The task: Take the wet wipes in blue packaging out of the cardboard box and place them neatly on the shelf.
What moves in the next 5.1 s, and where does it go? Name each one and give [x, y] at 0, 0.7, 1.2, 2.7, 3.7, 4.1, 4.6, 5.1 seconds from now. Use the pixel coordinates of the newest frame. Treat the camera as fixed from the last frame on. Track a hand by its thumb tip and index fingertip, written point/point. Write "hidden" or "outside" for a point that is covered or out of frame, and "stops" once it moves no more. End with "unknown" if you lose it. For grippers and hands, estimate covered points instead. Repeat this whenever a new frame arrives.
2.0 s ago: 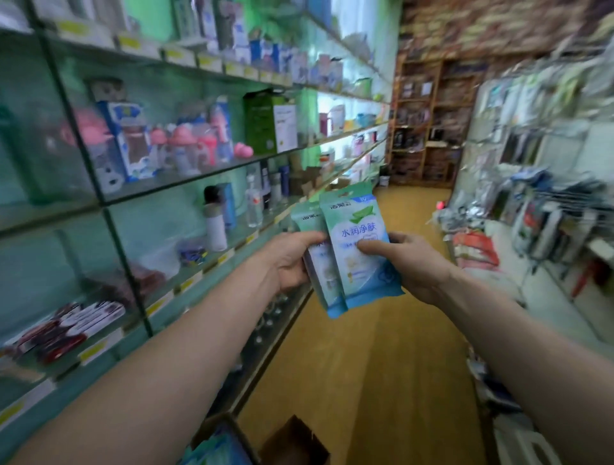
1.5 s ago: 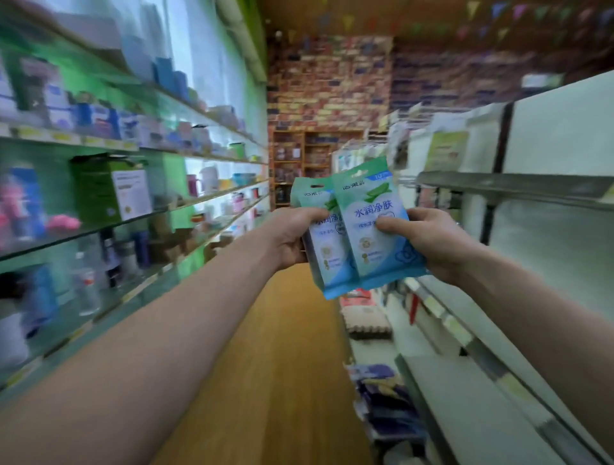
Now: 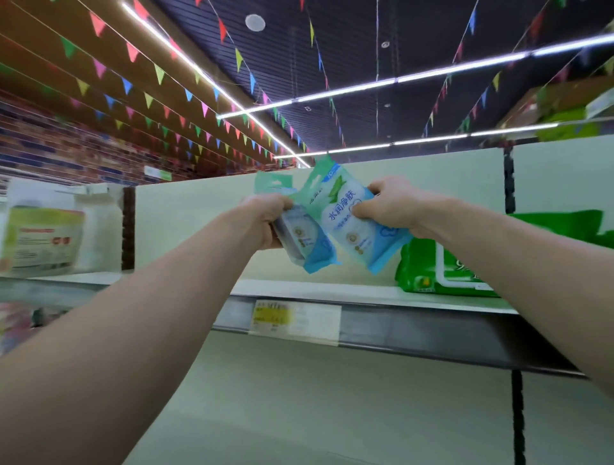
blue wet wipes pack: [351, 215] [327, 255] [324, 265] [316, 270] stops
blue wet wipes pack: [297, 228] [283, 203] [296, 207] [315, 257] [315, 255] [314, 256] [303, 262] [303, 262]
left hand: [294, 210]/[294, 212] [284, 197]/[284, 197] [309, 204]/[308, 204] [318, 278]/[335, 260] [324, 262]/[337, 258] [326, 258]/[334, 262] [302, 246]/[311, 240] [196, 247]/[194, 248]
right hand: [350, 208]/[353, 209] [342, 248]/[350, 252] [341, 280]/[350, 277] [364, 277]/[350, 256] [353, 274]/[351, 258] [348, 263]/[342, 257] [322, 248]/[319, 251] [217, 258]/[223, 259]

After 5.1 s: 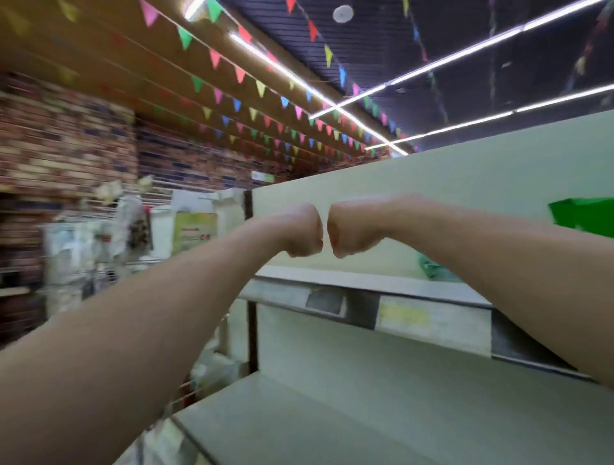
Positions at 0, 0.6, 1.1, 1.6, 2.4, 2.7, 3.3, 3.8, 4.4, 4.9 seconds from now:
left hand: [316, 240]/[314, 241] outside unknown
right hand: [335, 250]/[341, 251] outside unknown

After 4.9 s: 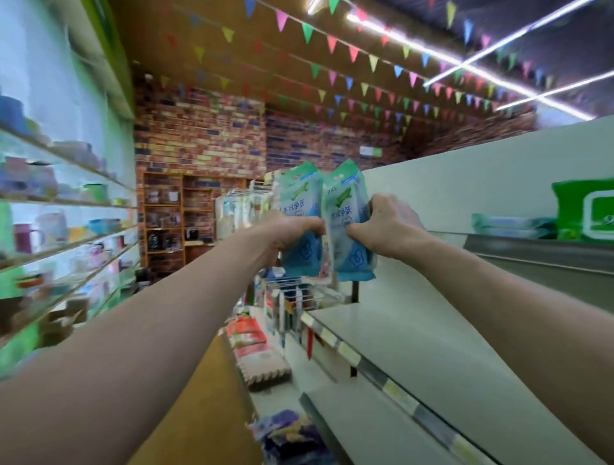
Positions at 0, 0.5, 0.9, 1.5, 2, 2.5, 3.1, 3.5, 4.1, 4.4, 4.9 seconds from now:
blue wet wipes pack: [347, 221] [426, 178] [483, 172] [500, 184] [511, 193] [503, 198] [509, 212] stops
blue wet wipes pack: [301, 220] [383, 186] [447, 178] [462, 168] [470, 173] [464, 183] [467, 181] [475, 178] [507, 191] [505, 202] [506, 204]
left hand: [325, 231]/[309, 230] [401, 193]/[389, 192] [466, 184]/[460, 186] [476, 165]/[476, 175] [485, 171]/[488, 177] [482, 180]/[477, 188] [482, 179]/[479, 184] [493, 176]/[489, 180] [483, 190]/[478, 193] [489, 193]/[480, 199] [479, 222]/[493, 194]
right hand: [349, 224]/[361, 221] [426, 181]/[435, 176] [484, 174]/[491, 173] [497, 177]/[503, 179] [505, 178]/[511, 182] [501, 212]/[509, 195] [512, 213]/[510, 203] [474, 187]/[484, 181] [534, 182]/[541, 172] [504, 194]/[511, 191] [523, 214]/[521, 197]

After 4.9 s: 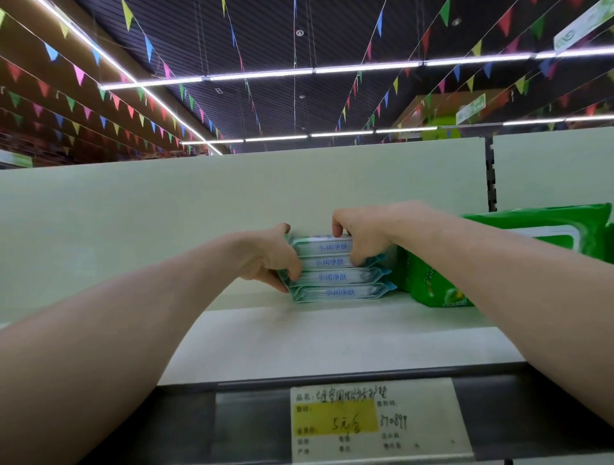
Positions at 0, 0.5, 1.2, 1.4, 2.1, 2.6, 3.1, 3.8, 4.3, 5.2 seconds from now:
blue wet wipes pack: [330, 246] [330, 247] [332, 247] [333, 246] [336, 246] [334, 247] [360, 271] hidden hidden hidden
left hand: [295, 280]/[290, 230] [286, 293]/[296, 284] [294, 279]/[295, 259] [293, 277]/[297, 262] [328, 244]/[331, 232] [309, 244]/[316, 241] [244, 268]/[237, 242] unknown
right hand: [356, 262]/[338, 236] [355, 259]/[339, 236] [349, 260]/[338, 237] [346, 257]/[339, 236] [350, 264]/[341, 236] [356, 245]/[345, 239] [273, 272]/[289, 267] unknown

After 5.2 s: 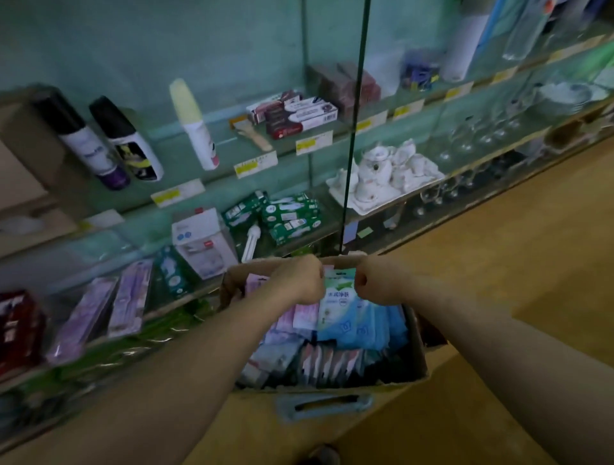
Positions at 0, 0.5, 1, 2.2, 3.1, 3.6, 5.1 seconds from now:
blue wet wipes pack: hidden [363, 304] [369, 309] [375, 273] hidden hidden hidden
blue wet wipes pack: [337, 305] [339, 302] [338, 305] [358, 270] hidden hidden hidden
left hand: [320, 285]/[321, 280] [346, 304]/[343, 294] [368, 308]/[336, 295] [368, 270]/[360, 271] unknown
right hand: [358, 281]/[361, 287] [349, 320]/[352, 309] [363, 316]/[348, 310] [377, 270]/[376, 274] unknown

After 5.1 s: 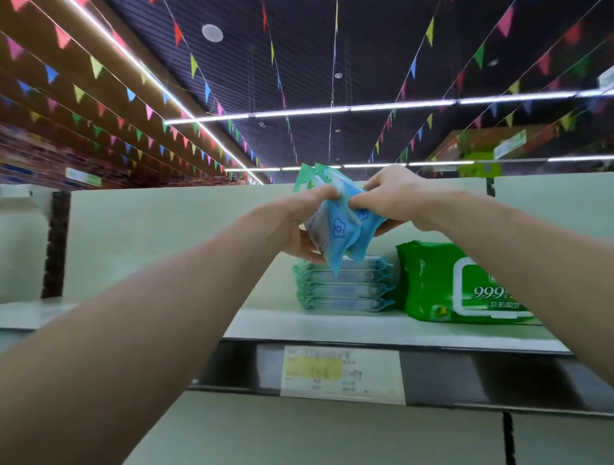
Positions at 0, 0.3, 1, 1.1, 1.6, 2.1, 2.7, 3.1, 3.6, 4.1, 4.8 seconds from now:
blue wet wipes pack: [355, 213] [354, 216] [335, 237] [336, 236] [344, 244] [345, 248] stops
blue wet wipes pack: [328, 219] [328, 218] [296, 228] [295, 226] [301, 223] [293, 223] [298, 213] [334, 220] [344, 238] stops
left hand: [345, 201]/[331, 225] [352, 202]/[346, 224] [313, 216]/[312, 228] [314, 214]/[311, 226] [318, 210]/[317, 223] [313, 213]/[305, 224] [321, 196]/[303, 207] [308, 204]/[303, 212] [305, 225]/[300, 228] [334, 233]/[333, 228] [327, 244]/[326, 230]
right hand: [351, 202]/[354, 209] [354, 204]/[354, 213] [314, 231]/[320, 217] [318, 242]/[317, 220] [327, 254]/[323, 226] [342, 254]/[326, 244] [333, 223]/[318, 212] [352, 213]/[342, 211] [347, 219]/[355, 217] [351, 243]/[356, 232] [349, 244]/[349, 241]

